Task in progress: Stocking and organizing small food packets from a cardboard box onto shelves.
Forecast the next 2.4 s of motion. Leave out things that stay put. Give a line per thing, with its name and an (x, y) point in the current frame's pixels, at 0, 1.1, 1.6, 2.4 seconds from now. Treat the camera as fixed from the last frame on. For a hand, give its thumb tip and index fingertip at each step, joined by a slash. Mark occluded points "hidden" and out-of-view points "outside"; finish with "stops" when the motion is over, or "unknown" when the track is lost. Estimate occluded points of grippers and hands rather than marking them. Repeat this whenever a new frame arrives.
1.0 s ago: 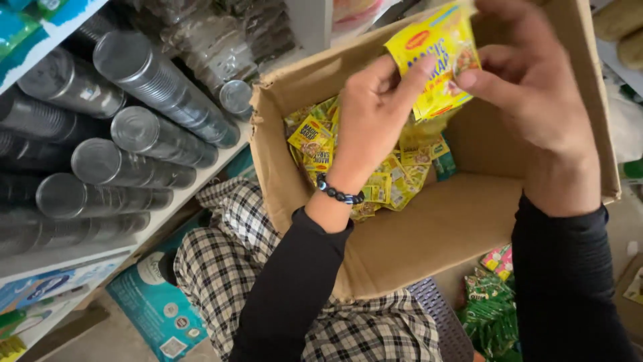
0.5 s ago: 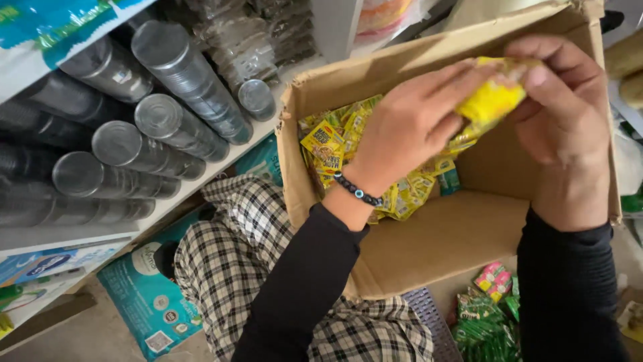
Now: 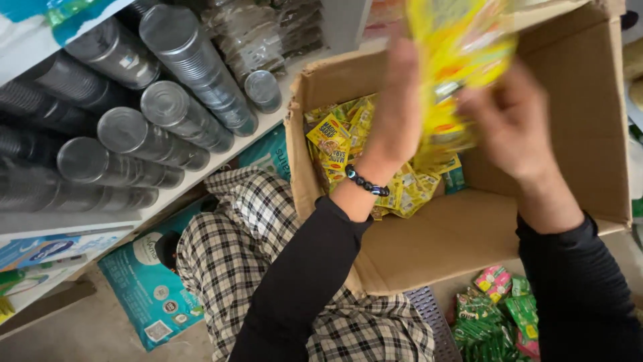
bundle of yellow Magic Sarap sachets: (457, 65) (526, 101) (463, 77) (490, 33)
left hand: (422, 54)/(435, 26) (495, 124)/(461, 52) (467, 72)/(457, 59) (349, 210)/(326, 186)
right hand: (473, 89)/(475, 72) (537, 96)/(565, 65) (530, 71)/(530, 17) (555, 26)/outside

